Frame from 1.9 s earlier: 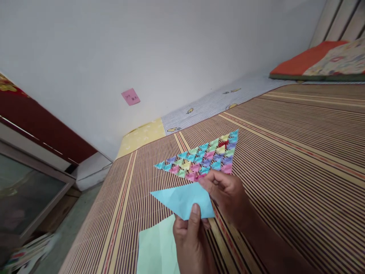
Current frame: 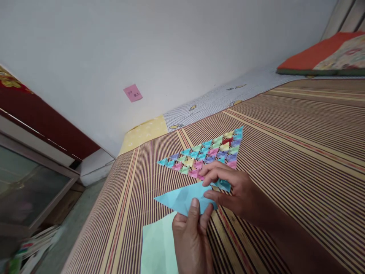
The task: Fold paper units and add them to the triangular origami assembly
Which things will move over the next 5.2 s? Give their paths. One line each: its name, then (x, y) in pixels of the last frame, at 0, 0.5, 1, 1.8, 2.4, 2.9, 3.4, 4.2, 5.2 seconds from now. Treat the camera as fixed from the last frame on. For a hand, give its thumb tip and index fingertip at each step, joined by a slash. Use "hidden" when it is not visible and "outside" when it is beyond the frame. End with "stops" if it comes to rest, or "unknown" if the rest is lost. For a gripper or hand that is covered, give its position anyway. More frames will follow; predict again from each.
light blue folded paper: (189, 197) (190, 197) (189, 200) (190, 202) (194, 195) (192, 189) (201, 183) (190, 199) (194, 206)
left hand: (199, 197)/(195, 196) (197, 197)/(193, 196) (202, 196)/(200, 198) (201, 197)/(201, 199) (199, 198)/(196, 197) (194, 196)/(192, 194) (201, 200)/(201, 196) (187, 196)/(187, 191) (193, 195)/(197, 197)
right hand: (205, 192)/(207, 189) (208, 187)/(213, 192) (206, 186)/(212, 192) (203, 193)/(218, 197) (203, 191)/(213, 196) (202, 188)/(210, 193) (202, 183)/(211, 195) (195, 200)/(211, 203) (202, 196)/(216, 206)

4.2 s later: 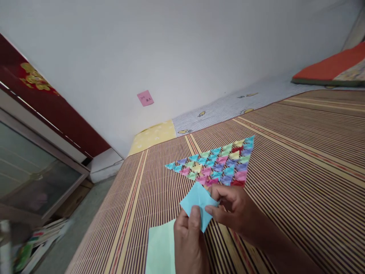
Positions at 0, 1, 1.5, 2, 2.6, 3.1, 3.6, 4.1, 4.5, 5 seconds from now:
light blue folded paper: (199, 204) (203, 212) (205, 214) (207, 214) (209, 216) (213, 219) (216, 206) (217, 221) (201, 213) (199, 211)
left hand: (196, 201)/(196, 196) (202, 201)/(205, 203) (203, 201)/(209, 204) (206, 201)/(210, 202) (210, 203)/(213, 205) (214, 206)/(215, 206) (228, 215)/(229, 218) (221, 209)/(218, 207) (203, 204)/(196, 203) (200, 203)/(194, 203)
right hand: (205, 206)/(220, 210) (211, 202)/(226, 214) (208, 198)/(219, 211) (210, 199)/(223, 211) (212, 200)/(225, 212) (209, 198)/(210, 199) (214, 186)/(220, 197) (210, 199)/(216, 208) (207, 195)/(216, 202) (204, 197)/(212, 205)

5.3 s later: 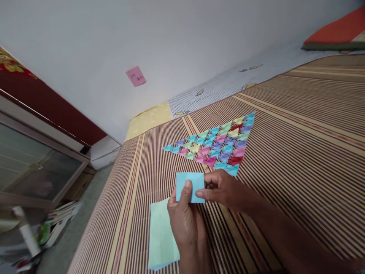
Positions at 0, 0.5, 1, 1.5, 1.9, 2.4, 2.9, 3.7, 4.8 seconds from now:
light blue folded paper: (190, 187) (199, 191) (201, 180) (196, 181) (197, 182) (197, 182) (195, 180) (189, 179) (201, 176)
left hand: (189, 179)/(188, 181) (202, 182)/(198, 182) (210, 184)/(207, 181) (202, 180)/(202, 176) (205, 181)/(205, 179) (206, 181)/(206, 186) (207, 182)/(198, 171) (201, 180)/(192, 187) (198, 181)/(198, 189)
right hand: (195, 195)/(209, 198) (200, 181)/(201, 182) (203, 171)/(207, 178) (203, 173)/(196, 167) (204, 176)/(200, 178) (204, 183)/(204, 186) (203, 187)/(205, 194) (206, 173)/(206, 172) (200, 174)/(204, 176)

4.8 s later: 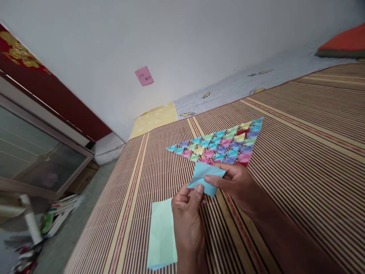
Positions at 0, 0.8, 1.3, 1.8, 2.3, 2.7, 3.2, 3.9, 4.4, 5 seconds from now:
light blue folded paper: (205, 179) (198, 183) (194, 182) (183, 181) (181, 180) (181, 180) (183, 181) (187, 179) (188, 181) (195, 178)
left hand: (202, 183)/(202, 191) (198, 182)/(197, 184) (203, 183)/(199, 185) (190, 179)/(185, 184) (182, 181)/(182, 181) (183, 182)/(183, 182) (188, 179)/(185, 185) (194, 180)/(188, 183) (196, 181)/(191, 186) (202, 183)/(195, 181)
right hand: (204, 177)/(208, 179) (201, 176)/(205, 183) (201, 172)/(206, 183) (196, 182)/(196, 189) (201, 189)/(197, 195) (198, 190)/(196, 195) (197, 186)/(197, 191) (197, 186)/(202, 192) (198, 187)/(205, 190) (205, 171)/(210, 185)

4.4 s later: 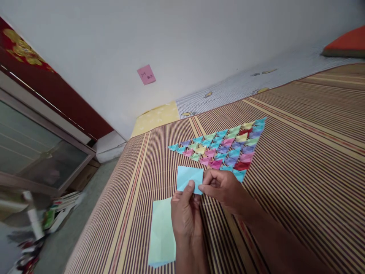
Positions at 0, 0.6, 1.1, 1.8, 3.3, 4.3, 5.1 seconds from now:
light blue folded paper: (190, 180) (197, 177) (205, 178) (195, 179) (196, 179) (207, 181) (201, 190)
left hand: (198, 180)/(192, 185) (203, 182)/(197, 180) (197, 179)/(193, 182) (190, 183)/(191, 188) (190, 181)/(188, 190) (205, 183)/(195, 178) (191, 181)/(192, 189)
right hand: (200, 186)/(207, 189) (207, 170)/(212, 184) (204, 179)/(207, 183) (205, 180)/(205, 183) (206, 177)/(212, 185) (208, 177)/(209, 184) (204, 185)/(217, 191)

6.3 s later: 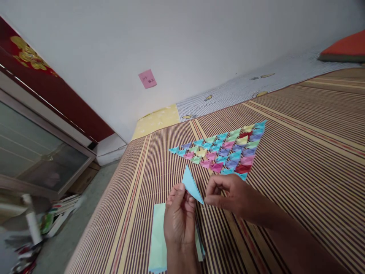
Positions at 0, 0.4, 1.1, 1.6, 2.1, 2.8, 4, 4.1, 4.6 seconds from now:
light blue folded paper: (192, 185) (200, 188) (202, 185) (202, 184) (213, 190) (208, 195) (209, 195) (210, 196) (211, 207)
left hand: (185, 184)/(182, 187) (194, 185)/(190, 186) (196, 185)/(192, 186) (195, 183)/(191, 186) (200, 181)/(209, 177) (194, 185)/(201, 188) (217, 188)/(200, 169) (221, 191)/(200, 168) (219, 200)/(206, 171)
right hand: (203, 199)/(209, 202) (205, 188)/(205, 193) (207, 185)/(209, 191) (209, 184)/(206, 187) (204, 187)/(196, 186) (200, 190)/(197, 191) (207, 181)/(204, 187) (205, 183)/(207, 194) (204, 195)/(205, 207)

